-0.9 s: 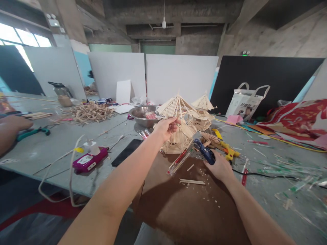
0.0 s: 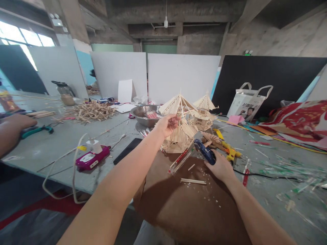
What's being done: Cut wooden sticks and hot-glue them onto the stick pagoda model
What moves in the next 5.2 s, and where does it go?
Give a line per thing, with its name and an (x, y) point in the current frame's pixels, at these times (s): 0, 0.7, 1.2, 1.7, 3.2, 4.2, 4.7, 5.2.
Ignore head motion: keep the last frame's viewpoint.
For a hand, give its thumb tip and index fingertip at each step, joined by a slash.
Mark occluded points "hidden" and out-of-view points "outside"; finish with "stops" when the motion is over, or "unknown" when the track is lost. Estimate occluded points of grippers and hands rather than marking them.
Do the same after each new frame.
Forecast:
blue-handled cutters: (207, 154) (207, 154) (207, 154) (207, 154) (209, 154) (207, 155) (199, 160) (199, 164)
thin wooden stick: (179, 114) (180, 114) (179, 114) (179, 114) (191, 150) (188, 152) (184, 155) hidden
left hand: (176, 116)/(177, 116) (177, 115)/(178, 116) (176, 116)/(177, 117) (177, 116)/(178, 116) (187, 153)/(185, 154) (188, 155)/(186, 157) (185, 158)/(188, 156) (183, 161)/(188, 162)
right hand: (206, 160)/(211, 151) (207, 160)/(210, 150) (206, 160)/(210, 151) (206, 161)/(210, 150) (207, 162)/(205, 148) (209, 165)/(205, 157) (204, 169)/(201, 159) (201, 172)/(199, 160)

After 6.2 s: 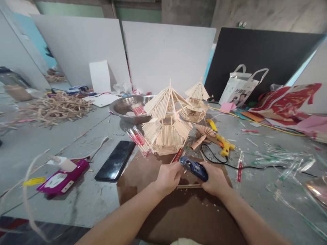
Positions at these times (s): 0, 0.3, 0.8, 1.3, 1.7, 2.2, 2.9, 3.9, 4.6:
blue-handled cutters: (197, 170) (199, 165) (203, 156) (199, 156) (199, 158) (202, 153) (204, 155) (200, 158) (197, 158)
thin wooden stick: hidden hidden hidden hidden hidden (182, 149) (171, 118) (168, 110) (169, 110)
left hand: (180, 170)/(183, 173) (181, 166)/(186, 166) (185, 159)/(188, 162) (183, 160)/(187, 163) (184, 160)/(187, 164) (184, 151)/(187, 155) (170, 123)/(171, 131) (168, 116)/(166, 125) (168, 116)/(167, 119)
right hand: (201, 178)/(197, 167) (201, 176)/(196, 162) (203, 172)/(200, 165) (203, 172)/(201, 167) (203, 172)/(200, 167) (204, 166)/(204, 159) (205, 165)/(204, 158) (203, 167)/(201, 158) (203, 168)/(201, 159)

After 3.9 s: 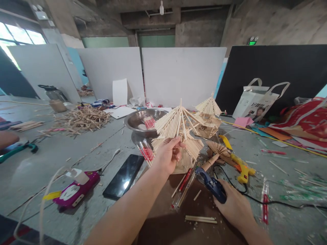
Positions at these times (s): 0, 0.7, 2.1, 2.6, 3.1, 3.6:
blue-handled cutters: (215, 187) (213, 188) (210, 190) (208, 191) (205, 193) (211, 197)
thin wooden stick: (180, 129) (180, 129) (180, 128) (180, 128) (182, 131) (189, 137)
left hand: (180, 136)/(177, 144) (179, 135)/(178, 138) (180, 134)/(180, 136) (179, 134)/(180, 136) (182, 136)/(181, 139) (192, 149)/(192, 156)
right hand: (218, 194)/(216, 181) (218, 195)/(215, 183) (214, 196)/(212, 183) (210, 200)/(211, 182) (206, 205)/(209, 181) (244, 167)/(248, 174)

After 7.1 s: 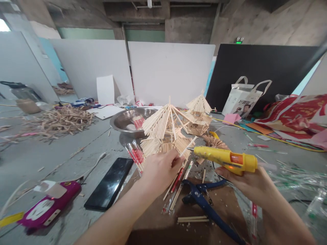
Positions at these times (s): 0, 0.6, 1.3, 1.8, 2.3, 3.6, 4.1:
yellow hot glue gun: hidden (233, 155) (238, 152) (240, 150) hidden (238, 151) (237, 151)
thin wooden stick: (188, 147) (188, 147) (188, 147) (188, 147) (172, 132) (167, 128) (168, 128)
left hand: (180, 158)/(175, 165) (181, 158)/(175, 165) (181, 158)/(176, 165) (181, 158)/(176, 165) (174, 142)/(171, 152) (169, 137)/(167, 144) (167, 136)/(167, 143)

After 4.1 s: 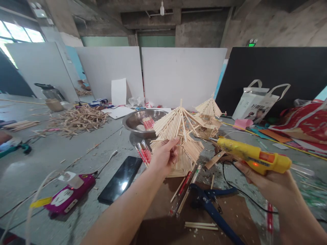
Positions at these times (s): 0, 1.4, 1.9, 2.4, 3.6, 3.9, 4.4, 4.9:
yellow hot glue gun: (254, 156) (207, 142) (207, 143) hidden (208, 131) stops
left hand: (178, 137)/(178, 144) (177, 138)/(177, 144) (177, 138)/(177, 144) (178, 138)/(177, 143) (178, 136)/(176, 144) (178, 137)/(174, 145) (174, 145)/(176, 145) (175, 143)/(177, 144)
right hand: (236, 164)/(237, 162) (200, 152)/(200, 149) (200, 152)/(200, 148) unknown

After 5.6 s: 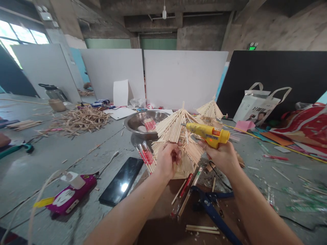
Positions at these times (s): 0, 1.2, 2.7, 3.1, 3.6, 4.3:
yellow hot glue gun: (209, 133) (248, 165) (249, 169) stops
thin wooden stick: (179, 192) hidden (201, 187) (209, 179) (205, 181) (189, 177)
left hand: (178, 147)/(180, 147) (195, 192)/(193, 193) (200, 196)/(195, 202) (199, 192)/(195, 199) (198, 191)/(190, 199) (186, 183)/(178, 188)
right hand: (200, 143)/(199, 139) (243, 165)/(247, 168) (205, 181)/(202, 182) (220, 167)/(219, 170) (215, 170)/(213, 172) (223, 182)/(221, 184)

